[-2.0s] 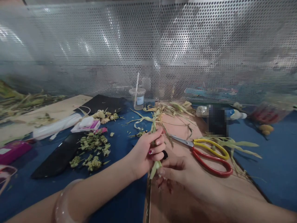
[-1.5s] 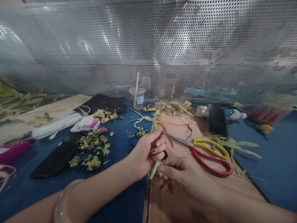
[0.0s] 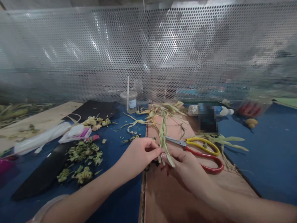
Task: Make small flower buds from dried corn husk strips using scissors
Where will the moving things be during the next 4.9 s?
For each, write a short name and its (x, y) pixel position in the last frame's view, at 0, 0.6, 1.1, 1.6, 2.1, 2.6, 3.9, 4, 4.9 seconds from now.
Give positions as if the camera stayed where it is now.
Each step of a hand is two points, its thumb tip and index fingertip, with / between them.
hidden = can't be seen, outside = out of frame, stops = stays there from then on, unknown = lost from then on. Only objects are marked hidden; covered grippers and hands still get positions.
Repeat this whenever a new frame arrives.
left hand: (163, 149)/(160, 157) (162, 147)/(162, 153) (163, 145)/(163, 151) (162, 144)/(161, 152) (163, 145)/(163, 150) (164, 144)/(163, 150) (162, 148)/(163, 153) (162, 147)/(163, 154) (161, 145)/(160, 154)
right hand: (161, 155)/(158, 164) (164, 151)/(164, 162) (165, 150)/(163, 155) (165, 151)/(164, 154) (167, 151)/(163, 156) (167, 151)/(163, 159) (161, 159)/(157, 160) (160, 159)/(156, 162) (172, 149)/(171, 153)

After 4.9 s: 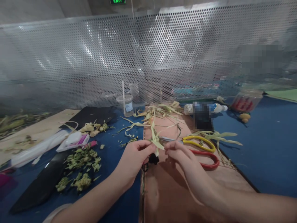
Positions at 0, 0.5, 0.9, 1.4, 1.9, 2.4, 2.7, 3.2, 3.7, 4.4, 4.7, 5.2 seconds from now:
bunch of pale green corn husk strips: (155, 139) (156, 140) (157, 141) (157, 140) (154, 138) (152, 138) (151, 138) (141, 132) (138, 134) (137, 132) (135, 132) (134, 131)
left hand: (157, 146)/(156, 155) (156, 150)/(157, 158) (157, 147)/(159, 156) (157, 147)/(160, 153) (159, 147)/(161, 156) (157, 147)/(159, 152) (158, 146)/(162, 154) (158, 148)/(162, 147) (154, 144)/(157, 144) (158, 150)/(161, 149) (159, 152)/(161, 150) (160, 154)/(160, 155)
right hand: (167, 149)/(166, 153) (162, 158)/(161, 160) (161, 149)/(161, 152) (163, 151)/(161, 153) (164, 154)/(160, 156) (161, 161)/(154, 159) (165, 165)/(157, 163) (167, 157)/(162, 156) (167, 150)/(163, 151) (165, 154)/(166, 160) (164, 155)/(166, 159) (164, 157)/(166, 160)

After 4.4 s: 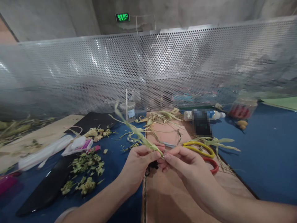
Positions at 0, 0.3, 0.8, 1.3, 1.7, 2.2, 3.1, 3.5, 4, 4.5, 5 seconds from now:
bunch of pale green corn husk strips: (141, 136) (139, 136) (139, 135) (139, 139) (140, 136) (140, 135) (144, 142) (143, 140) stops
right hand: (166, 155)/(168, 162) (165, 157)/(167, 161) (165, 158)/(168, 162) (161, 162)/(163, 158) (163, 163)/(161, 160) (163, 165)/(160, 159) (163, 163)/(161, 161) (163, 161)/(164, 162) (161, 162)/(161, 161) (164, 161)/(158, 162) (164, 165)/(159, 164)

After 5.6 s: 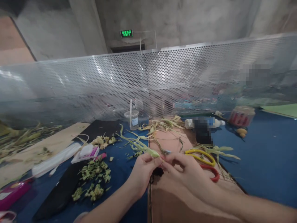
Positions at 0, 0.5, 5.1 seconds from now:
bunch of pale green corn husk strips: (145, 149) (141, 142) (187, 193)
left hand: (162, 158)/(162, 160) (157, 149)/(157, 148) outside
right hand: (165, 160)/(165, 165) (197, 169)/(199, 163) unknown

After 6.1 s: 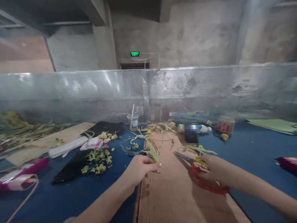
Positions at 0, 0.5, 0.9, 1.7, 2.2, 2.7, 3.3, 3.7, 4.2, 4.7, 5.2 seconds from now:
bunch of pale green corn husk strips: (152, 152) (159, 157) (168, 164) (166, 160) (167, 164) (161, 170) (155, 173) (151, 174) (145, 176) (126, 162) (126, 155)
scissors with red and yellow handles: (197, 167) (193, 159) stops
left hand: (162, 164)/(160, 171) (167, 174)/(167, 179) (171, 184)/(170, 190) (170, 179)/(168, 186) (169, 183)/(169, 183) unknown
right hand: (200, 172)/(198, 166) (176, 166)/(172, 160) (160, 174)/(157, 173) (161, 130)/(170, 141) (158, 127)/(170, 143) (154, 132)/(162, 149) (155, 131)/(162, 144) (155, 124)/(166, 141) (142, 123)/(148, 139) (134, 105)/(136, 117) (142, 157)/(143, 157)

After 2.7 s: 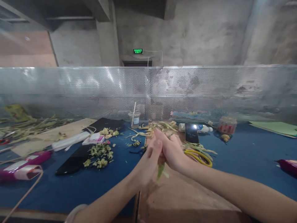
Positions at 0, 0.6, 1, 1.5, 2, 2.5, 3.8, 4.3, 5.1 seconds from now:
bunch of pale green corn husk strips: (161, 166) (156, 168) (152, 169) (146, 171) (128, 157) (127, 150) (129, 150) (133, 155) (124, 152)
scissors with red and yellow handles: (196, 157) (196, 157) (196, 157) (196, 157) (196, 157) (196, 157) (196, 157) (196, 157) (189, 152)
bundle of black thread: (147, 155) (147, 155) (147, 155) (147, 155) (147, 155) (147, 157) (152, 155) (154, 158) (151, 159)
right hand: (156, 129)/(164, 146) (157, 127)/(164, 141) (157, 121)/(168, 138) (145, 119)/(150, 135) (137, 100)/(139, 113) (143, 153)/(144, 154) (152, 145)/(148, 146) (150, 149)/(149, 153) (192, 156)/(194, 152)

